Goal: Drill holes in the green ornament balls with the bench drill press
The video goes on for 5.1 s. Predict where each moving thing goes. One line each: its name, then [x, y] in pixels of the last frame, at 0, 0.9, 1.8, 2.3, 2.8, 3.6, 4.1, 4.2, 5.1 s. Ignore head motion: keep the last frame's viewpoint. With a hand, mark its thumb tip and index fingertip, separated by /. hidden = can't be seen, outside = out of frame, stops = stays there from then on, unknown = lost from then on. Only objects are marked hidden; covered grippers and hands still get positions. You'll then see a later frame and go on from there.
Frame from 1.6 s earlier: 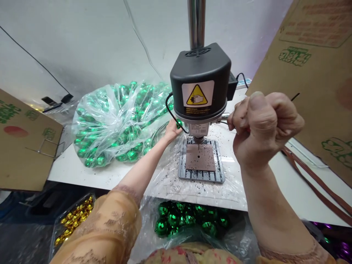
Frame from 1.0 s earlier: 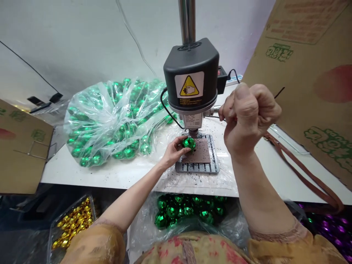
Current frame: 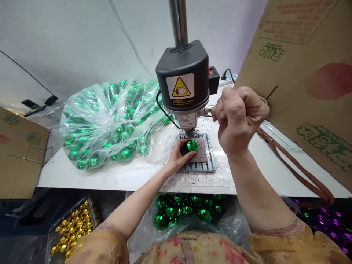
green faceted ornament ball: [193, 147] [193, 147] [190, 168] hidden hidden hidden hidden hidden hidden
green faceted ornament ball: hidden hidden hidden hidden [169, 122] [185, 144] [191, 145] stops
left hand: [197, 151]/[190, 141] [197, 151]/[190, 141] [196, 175]/[190, 162] [174, 126]/[175, 123] [175, 125]/[170, 119] [188, 145]/[181, 140] [194, 150]/[188, 139] [195, 151]/[188, 139] [197, 153]/[191, 141]
right hand: [224, 89]/[231, 118] [219, 119]/[229, 138] [222, 79]/[230, 113] [223, 84]/[229, 116] [224, 86]/[230, 115] [224, 93]/[231, 120] [226, 95]/[229, 121] [226, 95]/[228, 121] [222, 112]/[228, 135]

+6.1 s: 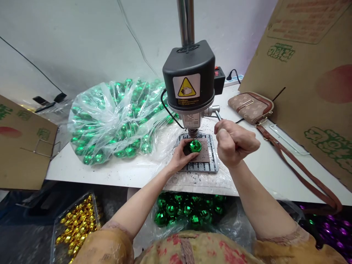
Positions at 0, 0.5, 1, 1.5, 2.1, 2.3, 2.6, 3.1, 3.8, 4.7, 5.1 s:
green faceted ornament ball: [195, 147] [192, 170] hidden hidden hidden hidden hidden hidden hidden hidden hidden
green faceted ornament ball: hidden hidden hidden hidden [178, 141] [187, 145] [191, 145] [195, 146] [195, 146] [195, 147] [183, 196]
metal drill press feed lever: [218, 116] [216, 115] [213, 114] [211, 110] [212, 114] stops
left hand: [200, 153]/[193, 140] [197, 178]/[192, 164] [170, 133]/[174, 132] [176, 118]/[178, 113] [180, 146]/[180, 134] [189, 151]/[186, 138] [194, 151]/[192, 138] [199, 152]/[195, 139] [200, 152]/[194, 139] [199, 152]/[193, 140] [190, 202]/[188, 181]
right hand: [218, 128]/[230, 146] [229, 74]/[235, 109] [229, 83]/[232, 115] [227, 83]/[233, 116] [229, 83]/[234, 117] [231, 86]/[232, 117] [231, 90]/[227, 114] [228, 75]/[234, 109] [225, 115]/[235, 137] [227, 103]/[234, 130] [229, 71]/[237, 109]

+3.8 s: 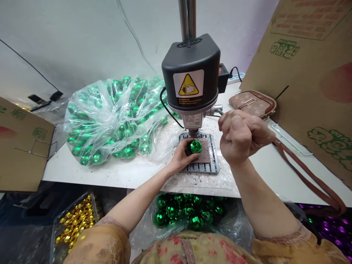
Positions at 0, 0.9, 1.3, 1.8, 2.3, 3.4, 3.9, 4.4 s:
green faceted ornament ball: [195, 147] [196, 147] [183, 199] hidden hidden hidden hidden hidden
green faceted ornament ball: hidden hidden hidden hidden [171, 130] [190, 146] [195, 146] [195, 146]
left hand: [200, 153]/[194, 140] [200, 152]/[194, 140] [191, 205]/[189, 183] [167, 124]/[172, 121] [174, 133]/[172, 125] [192, 151]/[191, 139] [199, 152]/[195, 139] [200, 152]/[194, 140]
right hand: [230, 117]/[239, 139] [233, 103]/[239, 132] [237, 67]/[243, 109] [238, 72]/[242, 110] [238, 74]/[241, 113] [244, 81]/[239, 113] [247, 64]/[242, 103] [235, 106]/[238, 133]

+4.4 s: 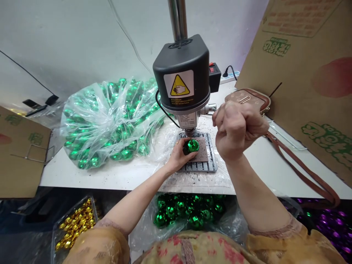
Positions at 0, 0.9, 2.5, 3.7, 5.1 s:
left hand: [197, 152]/[192, 139] [197, 153]/[191, 140] [163, 123]/[164, 119] [191, 147]/[187, 137] [196, 151]/[192, 139]
right hand: [226, 106]/[230, 132] [219, 129]/[231, 146] [224, 85]/[233, 120] [230, 91]/[234, 122] [223, 114]/[232, 136]

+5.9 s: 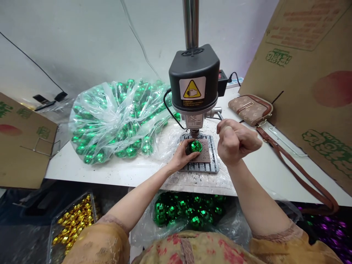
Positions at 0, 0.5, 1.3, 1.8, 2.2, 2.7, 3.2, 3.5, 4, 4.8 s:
green faceted ornament ball: [196, 147] [189, 160] hidden hidden hidden hidden hidden hidden hidden hidden
green faceted ornament ball: hidden hidden hidden [171, 128] [179, 141] [190, 141] [193, 143] [194, 145] [196, 146] [196, 147]
left hand: [199, 152]/[195, 140] [194, 168]/[189, 156] [169, 127]/[173, 126] [174, 130]/[174, 124] [178, 137]/[176, 135] [190, 142]/[185, 138] [193, 145]/[188, 140] [194, 146]/[189, 141] [200, 152]/[195, 141] [200, 152]/[195, 141]
right hand: [224, 129]/[233, 146] [238, 84]/[239, 113] [237, 87]/[237, 117] [236, 90]/[236, 121] [237, 91]/[236, 120] [239, 94]/[239, 122] [238, 95]/[240, 123] [241, 82]/[238, 114] [236, 79]/[239, 112] [229, 116]/[235, 138]

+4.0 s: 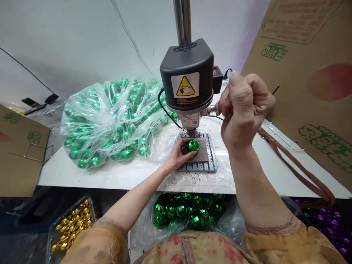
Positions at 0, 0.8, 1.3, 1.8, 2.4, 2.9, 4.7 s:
left hand: [197, 152]/[192, 141] [198, 152]/[192, 141] [198, 151]/[192, 141] [195, 154]/[188, 144] [174, 158]/[177, 157] unknown
right hand: [231, 75]/[236, 109] [226, 115]/[232, 137] [223, 124]/[231, 142] [230, 80]/[232, 115] [232, 79]/[233, 115] [231, 82]/[234, 116] [236, 64]/[237, 106]

